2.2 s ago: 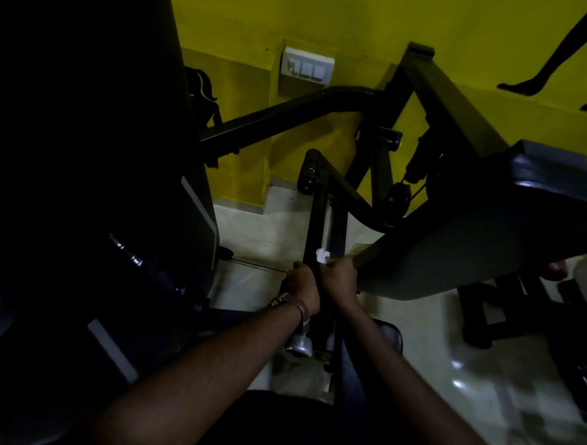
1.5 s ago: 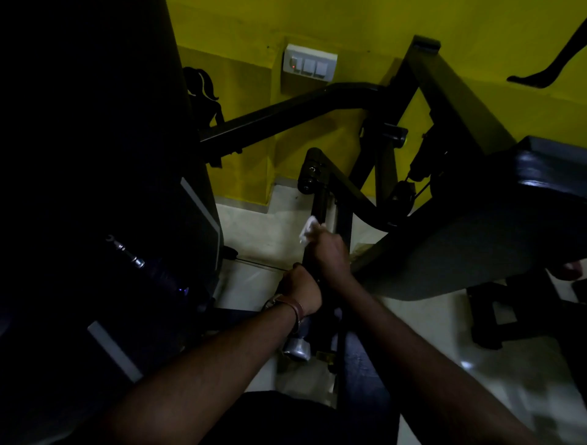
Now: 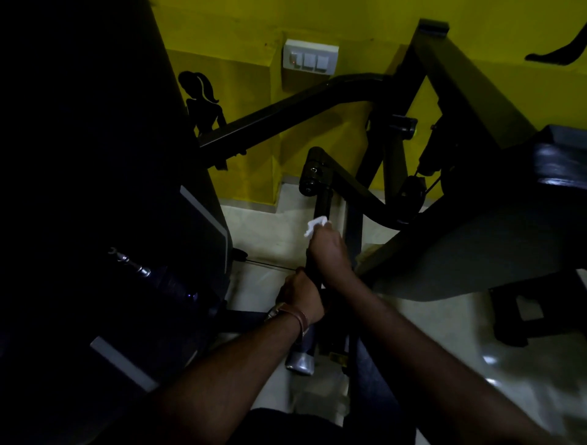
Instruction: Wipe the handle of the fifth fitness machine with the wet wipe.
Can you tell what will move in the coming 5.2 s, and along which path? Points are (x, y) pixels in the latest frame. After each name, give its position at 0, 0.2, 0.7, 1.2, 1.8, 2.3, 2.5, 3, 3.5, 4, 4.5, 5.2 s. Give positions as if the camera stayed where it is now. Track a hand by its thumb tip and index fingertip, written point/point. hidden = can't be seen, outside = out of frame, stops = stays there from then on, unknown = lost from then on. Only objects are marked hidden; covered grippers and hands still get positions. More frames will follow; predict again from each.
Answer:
white wet wipe: (316, 226) (315, 214) (314, 227) (331, 212) (323, 200) (334, 197) (311, 216) (320, 196) (326, 199) (335, 212) (330, 197) (314, 239)
left hand: (325, 291)/(309, 280) (324, 294)/(310, 281) (327, 292)/(314, 280) (317, 287)/(312, 281) (323, 288)/(311, 279) (325, 290)/(314, 279) (324, 289)/(314, 278) (318, 290)/(312, 279) (327, 288)/(311, 277) (326, 287)/(314, 279) (327, 290)/(316, 281) (313, 318)/(316, 306)
right hand: (315, 234)/(314, 229) (314, 232)/(314, 223) (327, 224)/(311, 224) (329, 213)/(326, 215) (314, 221)/(311, 217) (332, 195)/(323, 197) (326, 213)/(311, 213) (319, 206)/(320, 204) (315, 219)/(318, 216) (311, 217)/(313, 220) (331, 196)/(323, 205) (313, 266)/(308, 252)

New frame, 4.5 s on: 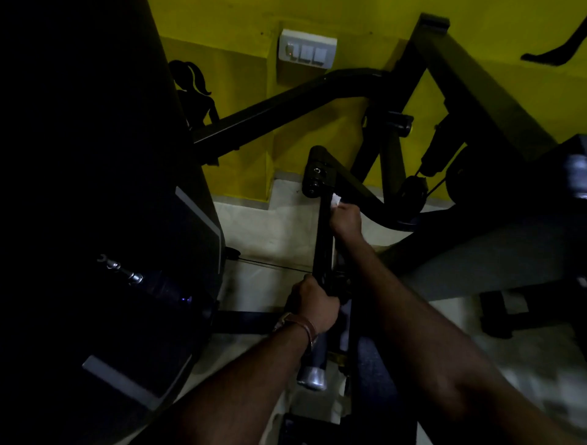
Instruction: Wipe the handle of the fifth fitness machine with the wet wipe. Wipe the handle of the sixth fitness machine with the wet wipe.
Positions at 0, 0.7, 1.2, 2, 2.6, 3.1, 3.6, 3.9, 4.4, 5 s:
white wet wipe: (336, 200) (322, 245) (337, 264) outside outside outside outside outside outside outside
left hand: (336, 298)/(323, 288) (323, 328)/(325, 315) (327, 357)/(322, 367) outside/(264, 441) outside outside outside outside outside outside
right hand: (337, 199)/(328, 207) (321, 273)/(316, 258) (307, 292)/(317, 290) outside outside outside outside outside outside outside

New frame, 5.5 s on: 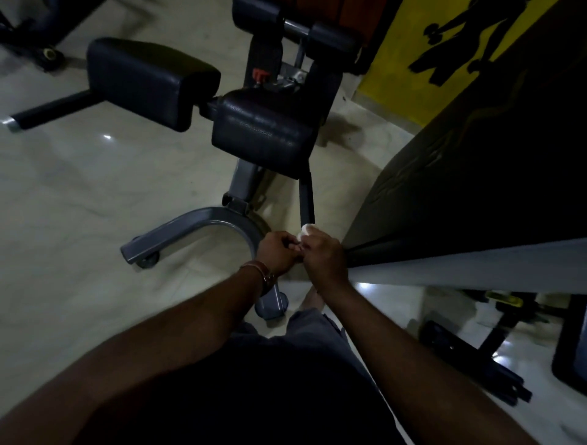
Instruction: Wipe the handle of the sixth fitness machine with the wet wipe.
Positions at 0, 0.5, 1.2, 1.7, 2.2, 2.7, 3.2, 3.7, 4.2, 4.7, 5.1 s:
white wet wipe: (306, 231) (301, 226) (294, 221) (302, 209) (295, 221) (295, 227) (310, 201) (300, 185) (295, 194) (316, 196) (297, 185)
left hand: (303, 256)/(301, 252) (307, 256)/(302, 254) (313, 248)/(302, 252) (314, 245)/(309, 251) (316, 243)/(311, 253) (314, 245)/(312, 252) (317, 242)/(311, 251) (317, 236)/(307, 242) (318, 235)/(310, 247) (319, 238)/(312, 252) (320, 239)/(313, 250)
right hand: (298, 241)/(300, 249) (297, 247)/(295, 242) (304, 226)/(293, 224) (307, 210)/(308, 214) (299, 216)/(298, 216) (302, 215)/(302, 211) (313, 206)/(314, 208) (309, 187)/(308, 185) (309, 195)/(303, 196) (314, 192)/(313, 189) (305, 189)/(302, 187)

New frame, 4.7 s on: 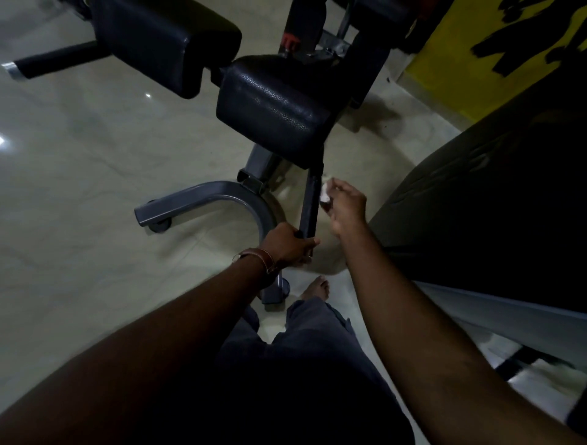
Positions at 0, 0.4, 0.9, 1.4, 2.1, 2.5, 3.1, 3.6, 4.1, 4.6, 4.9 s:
white wet wipe: (326, 191) (305, 175) (305, 184) (299, 201) (299, 223) (321, 198) (298, 197) (308, 207) (299, 239) (298, 254) (298, 258)
left hand: (318, 240)/(309, 253) (319, 242)/(309, 252) (316, 243)/(307, 251) (315, 244)/(307, 253) (312, 254)/(305, 255) (312, 253)/(306, 254) (310, 254)/(310, 251) (309, 253)/(306, 252) (304, 256)/(299, 255) (278, 258)/(280, 263) (268, 265)/(269, 269)
right hand: (324, 186)/(323, 182) (313, 181)/(311, 178) (309, 190)/(308, 187) (305, 206)/(303, 201) (302, 215)/(305, 217) (319, 200)/(319, 202) (311, 196)/(307, 191) (309, 212)/(310, 214) (300, 241)/(301, 241) (293, 259)/(296, 260) (295, 265)/(300, 259)

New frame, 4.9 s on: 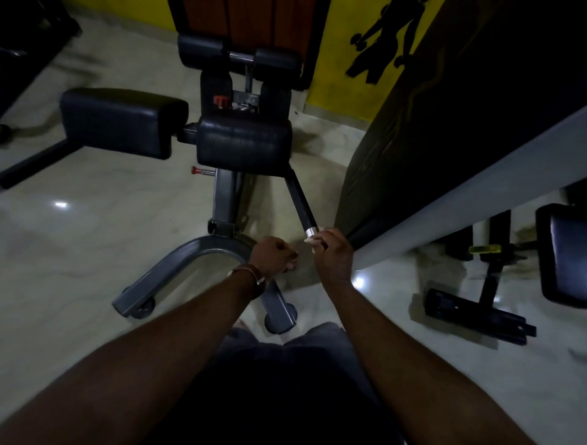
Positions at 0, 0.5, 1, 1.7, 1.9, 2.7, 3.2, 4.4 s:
white wet wipe: (312, 240) (303, 268) (180, 243) outside outside outside outside (20, 190)
left hand: (291, 256)/(293, 259) (265, 291)/(267, 296) (139, 302)/(139, 305) outside outside outside outside outside
right hand: (312, 247)/(314, 240) (298, 263)/(304, 266) (178, 245)/(176, 239) outside outside outside outside (26, 183)/(20, 176)

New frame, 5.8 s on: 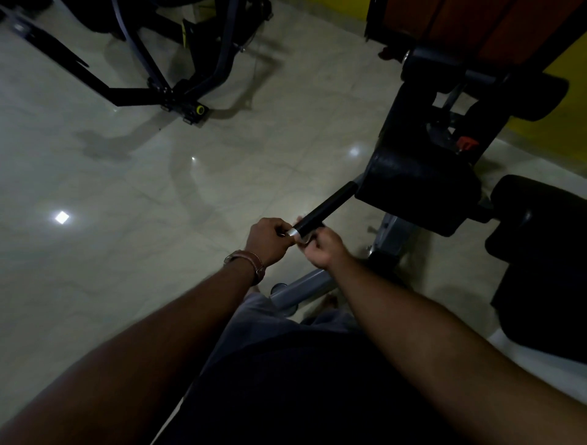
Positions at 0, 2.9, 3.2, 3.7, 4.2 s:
white wet wipe: hidden (331, 213) (322, 198) (321, 206) (320, 214)
left hand: (296, 237)/(293, 235) (304, 234)/(297, 220) stops
right hand: (305, 230)/(302, 225) (329, 219)/(329, 215) (333, 194)/(332, 193) (319, 202)/(317, 196) (331, 212)/(327, 212)

